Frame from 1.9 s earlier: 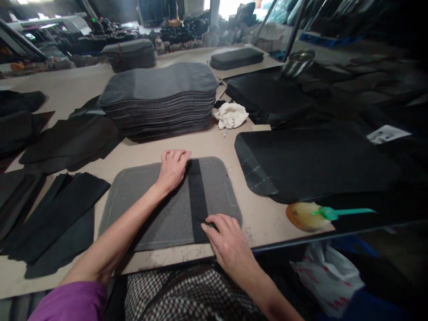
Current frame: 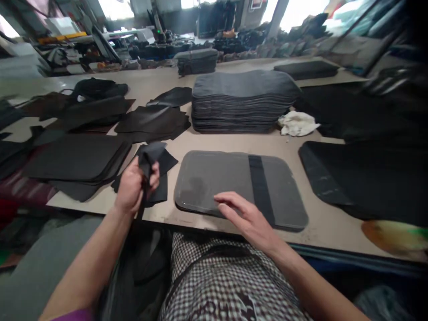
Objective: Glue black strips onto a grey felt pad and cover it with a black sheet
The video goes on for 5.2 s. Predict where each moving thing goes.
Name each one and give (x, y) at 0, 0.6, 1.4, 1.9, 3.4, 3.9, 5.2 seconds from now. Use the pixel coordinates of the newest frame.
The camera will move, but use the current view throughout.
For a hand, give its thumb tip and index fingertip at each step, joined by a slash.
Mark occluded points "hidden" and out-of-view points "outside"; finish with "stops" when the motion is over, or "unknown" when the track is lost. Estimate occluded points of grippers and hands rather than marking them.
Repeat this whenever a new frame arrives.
black fabric strip: (144, 183) (228, 203) (215, 180) (213, 180) (208, 182) stops
left hand: (151, 164)/(148, 163) (205, 182)/(212, 188) (212, 153)/(209, 154) (211, 154)/(208, 155) (210, 160)/(209, 158) (210, 155)/(209, 153) (210, 153)/(209, 154)
right hand: (221, 205)/(214, 201) (231, 192)/(226, 198) (220, 191)/(219, 188) (217, 193)/(217, 191) (207, 204)/(210, 205) stops

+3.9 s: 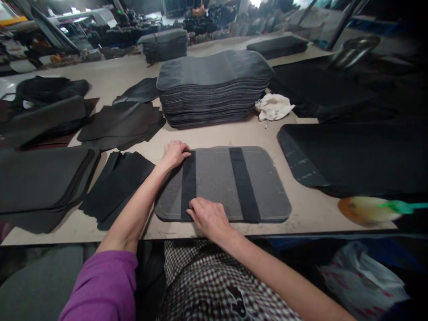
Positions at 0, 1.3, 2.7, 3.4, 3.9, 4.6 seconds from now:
black fabric strip: (189, 184) (186, 187) (233, 185) stops
glue bottle with green nozzle: (368, 210) (368, 210) (378, 211) outside stops
black sheet with printed lettering: (354, 158) (354, 158) outside outside outside outside
left hand: (189, 154)/(188, 151) (188, 152)/(187, 153) (318, 188)/(330, 169) (305, 160)/(308, 159) (320, 154)/(321, 154) (331, 144)/(330, 148)
right hand: (191, 211)/(193, 210) (191, 211)/(193, 209) (376, 213)/outside outside (391, 197)/(357, 189) (376, 143)/(376, 149)

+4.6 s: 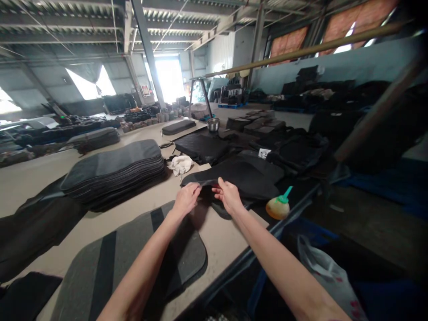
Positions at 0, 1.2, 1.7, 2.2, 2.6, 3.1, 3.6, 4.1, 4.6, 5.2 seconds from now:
black sheet with printed lettering: (234, 177) (217, 190) (207, 196) (141, 207) (129, 260) (127, 264) (132, 268) (133, 265) (129, 267) (129, 273)
left hand: (199, 188)/(203, 189) (165, 188)/(171, 192) (163, 185)/(156, 173) (76, 226)/(68, 212) (57, 313)/(47, 296) outside/(50, 303) outside/(52, 312) outside/(50, 315) outside/(50, 317) outside

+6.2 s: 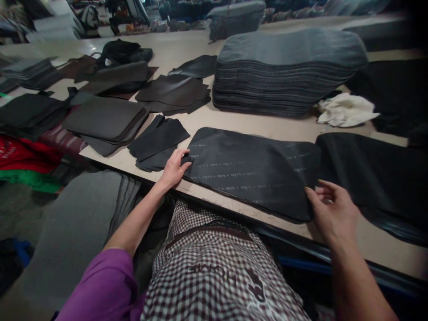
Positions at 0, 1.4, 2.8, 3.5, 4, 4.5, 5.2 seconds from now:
black sheet with printed lettering: (247, 170) (245, 165) (248, 168) (248, 168) (248, 168) (248, 168) (241, 183)
left hand: (189, 163)/(191, 152) (226, 192)/(227, 189) (228, 178)/(236, 162) (220, 159)/(220, 143) (214, 139)/(207, 124) (220, 143)/(216, 130) (201, 151)/(193, 141)
right hand: (307, 189)/(318, 181) (249, 199)/(243, 194) (279, 181)/(286, 167) (276, 167)/(294, 157) (297, 160)/(315, 150) (284, 158)/(291, 148) (294, 180)/(319, 173)

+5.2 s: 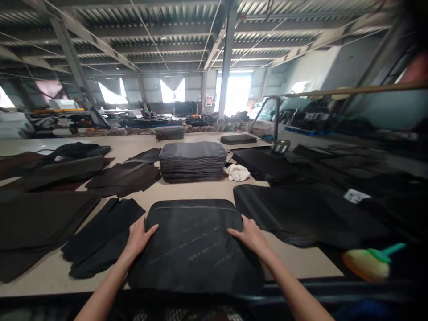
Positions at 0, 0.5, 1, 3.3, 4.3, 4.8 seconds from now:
black sheet with printed lettering: (195, 245) (196, 239) (195, 228) (194, 229) (199, 157) (195, 145)
left hand: (156, 223)/(148, 215) (156, 222)/(149, 212) (158, 212)/(151, 206) (149, 223)/(153, 232) (152, 164)/(152, 163) (171, 144)/(166, 146)
right hand: (232, 227)/(242, 216) (231, 223)/(241, 214) (228, 213)/(236, 204) (231, 224)/(230, 228) (238, 151)/(238, 150) (218, 142)/(221, 142)

